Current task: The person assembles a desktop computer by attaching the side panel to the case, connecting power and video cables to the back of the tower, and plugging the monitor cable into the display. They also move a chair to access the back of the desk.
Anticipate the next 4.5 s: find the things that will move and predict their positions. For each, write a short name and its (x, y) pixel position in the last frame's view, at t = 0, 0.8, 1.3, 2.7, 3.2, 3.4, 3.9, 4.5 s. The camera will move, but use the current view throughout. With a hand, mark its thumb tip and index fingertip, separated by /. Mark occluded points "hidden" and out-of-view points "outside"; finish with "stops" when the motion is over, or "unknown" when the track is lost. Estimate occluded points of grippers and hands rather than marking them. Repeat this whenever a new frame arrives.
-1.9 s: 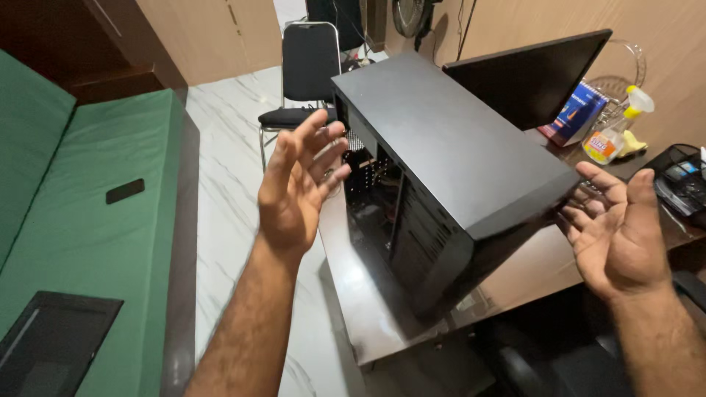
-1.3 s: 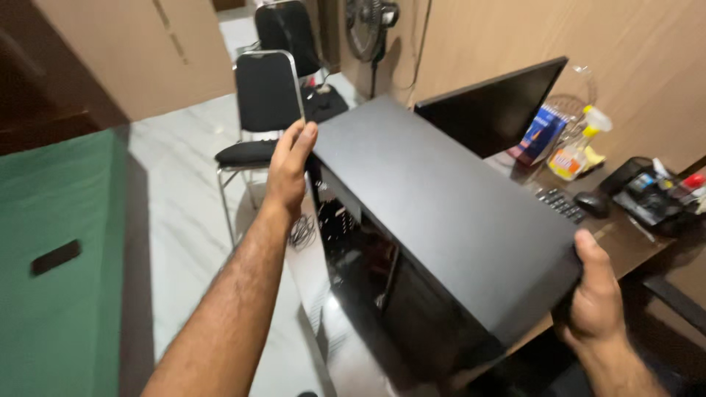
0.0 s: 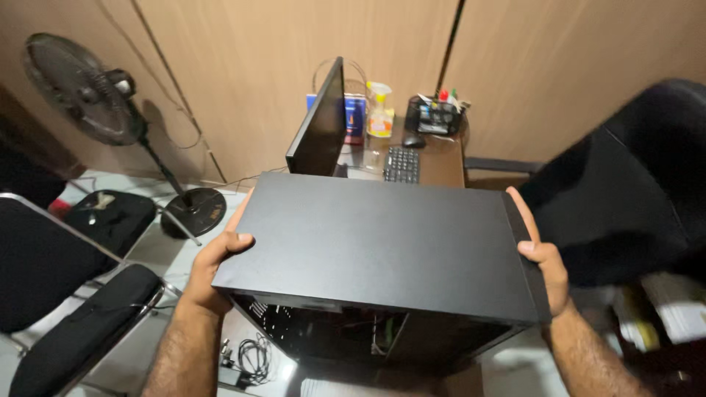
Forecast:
black computer tower case: (381, 265) (349, 316) (363, 316) (234, 373) stops
left hand: (242, 235)/(263, 190) (178, 280)/(222, 220) (169, 286)/(226, 268) outside unknown
right hand: (525, 244)/(513, 197) (515, 316)/(510, 252) (555, 316)/(519, 284) (209, 365)/(212, 276) unknown

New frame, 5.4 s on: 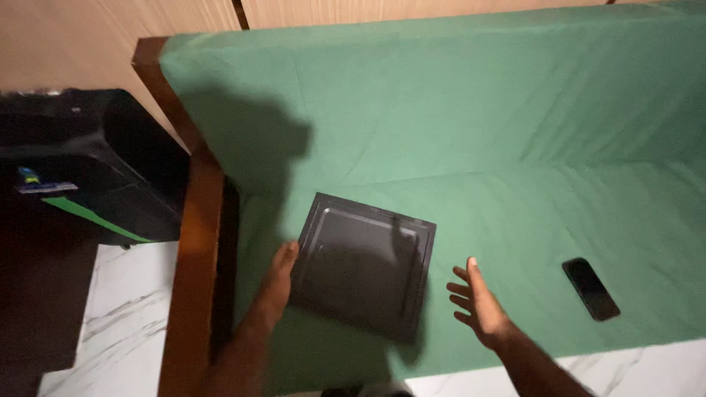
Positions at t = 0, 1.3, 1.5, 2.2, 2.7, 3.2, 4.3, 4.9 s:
black vented side panel: (362, 266) (394, 223) (418, 243) outside outside outside outside hidden
left hand: (291, 242)/(289, 242) (310, 211)/(312, 220) (330, 227)/(337, 228) outside unknown
right hand: (477, 261)/(455, 269) (492, 233)/(477, 235) (553, 270)/(525, 268) unknown

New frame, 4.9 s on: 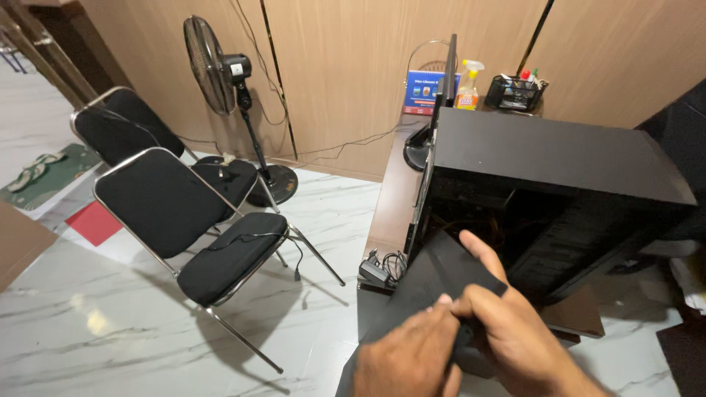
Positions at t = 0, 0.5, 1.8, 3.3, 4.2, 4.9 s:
black vented side panel: (425, 309) (387, 296) (307, 264) (503, 235) (512, 228) (503, 224)
left hand: (442, 355)/(448, 309) (394, 264)/(395, 192) (260, 141)/(229, 43) (385, 193)/(392, 188) (424, 196)/(421, 189) (402, 207)/(398, 196)
right hand: (461, 299)/(458, 244) (392, 304)/(417, 218) outside/(331, 360) (618, 199)/(621, 183) (642, 220)/(643, 212) (627, 209)/(628, 201)

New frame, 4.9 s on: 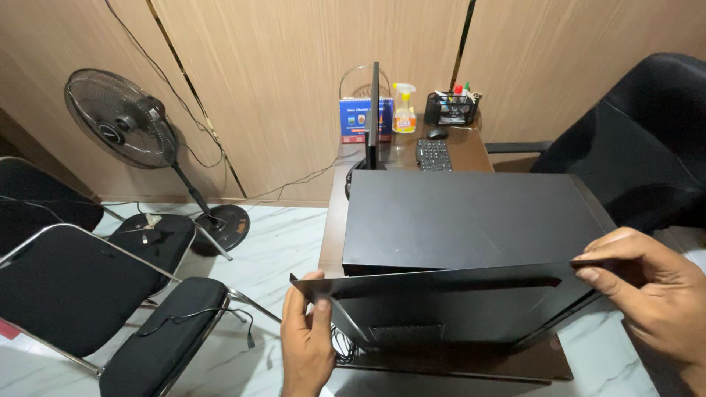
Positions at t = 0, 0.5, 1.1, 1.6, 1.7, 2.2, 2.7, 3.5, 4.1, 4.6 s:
black vented side panel: (447, 309) (451, 294) (453, 290) (447, 286) (443, 284) (447, 298) (450, 305) (455, 309) (458, 307) (463, 310)
black power adapter with coiled cable: (343, 347) (331, 334) (329, 312) hidden hidden hidden hidden hidden hidden hidden
left hand: (324, 299)/(322, 278) (348, 352)/(341, 321) (342, 323)/(317, 291) (351, 286)/(348, 269) (350, 284)/(346, 267) (350, 294)/(345, 276) (358, 296)/(346, 267) (347, 297)/(337, 281) (350, 294)/(338, 270) (359, 297)/(338, 268)
right hand: (586, 273)/(585, 264) (615, 256)/(624, 257) (614, 256)/(622, 250) (600, 251)/(609, 250) (598, 252)/(598, 243) (579, 275)/(589, 265) (577, 282)/(595, 275) (558, 327)/(594, 303) (574, 314)/(595, 299) (573, 319)/(598, 303)

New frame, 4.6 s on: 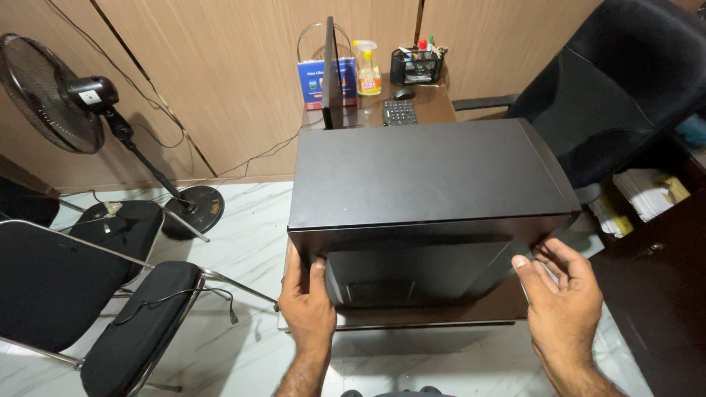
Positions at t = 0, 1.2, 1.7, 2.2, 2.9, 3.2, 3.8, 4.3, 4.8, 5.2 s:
black vented side panel: (419, 262) (421, 263) (424, 262) (424, 264) (423, 264) (416, 277) (420, 260) (418, 255) (425, 258) (425, 253)
left hand: (318, 261)/(296, 235) (356, 257)/(292, 240) (374, 257)/(294, 239) (358, 242)/(300, 182) (351, 253)/(316, 195) (327, 259)/(261, 190) (328, 236)/(297, 216) (339, 224)/(297, 208) (344, 238)/(303, 232) (361, 225)/(291, 197)
right hand: (521, 260)/(544, 243) (529, 241)/(552, 235) (540, 230)/(583, 161) (517, 241)/(533, 182) (521, 234)/(536, 183) (521, 237)/(535, 186) (514, 229)/(534, 180) (510, 224)/(531, 179) (518, 220)/(538, 175) (523, 209)/(540, 173)

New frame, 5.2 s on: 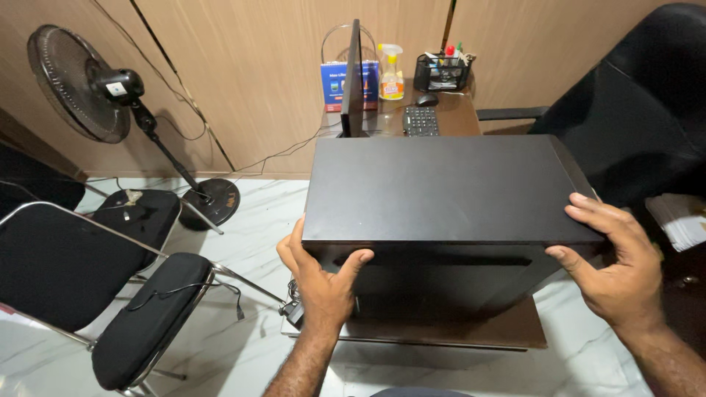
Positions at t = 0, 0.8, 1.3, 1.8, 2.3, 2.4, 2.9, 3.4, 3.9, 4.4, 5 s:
black computer tower case: (443, 217) (430, 224) (414, 223) (414, 218) (446, 211) stops
black vented side panel: (438, 281) (430, 287) (421, 283) (422, 282) (435, 275) stops
black power adapter with coiled cable: (293, 307) (293, 307) (293, 307) (293, 307) (293, 307) (293, 307) (293, 307) (293, 301) (284, 294) (294, 263) (361, 196)
left hand: (372, 251)/(302, 216) (379, 257)/(284, 219) (368, 250)/(304, 233) (366, 285)/(317, 243) (324, 316)/(296, 279) (310, 314)/(284, 272) (203, 346)/(198, 301) (195, 352)/(193, 316) (252, 322)/(244, 286) (272, 278)/(258, 219) (321, 188)/(335, 107)
right hand: (550, 252)/(572, 215) (558, 294)/(573, 206) (525, 270)/(566, 209) (532, 282)/(568, 205) (508, 287)/(548, 227) (484, 283)/(516, 229) (297, 330)/(285, 283) (295, 304)/(276, 281) (272, 306)/(277, 278) (293, 260)/(284, 243) (367, 192)/(355, 163)

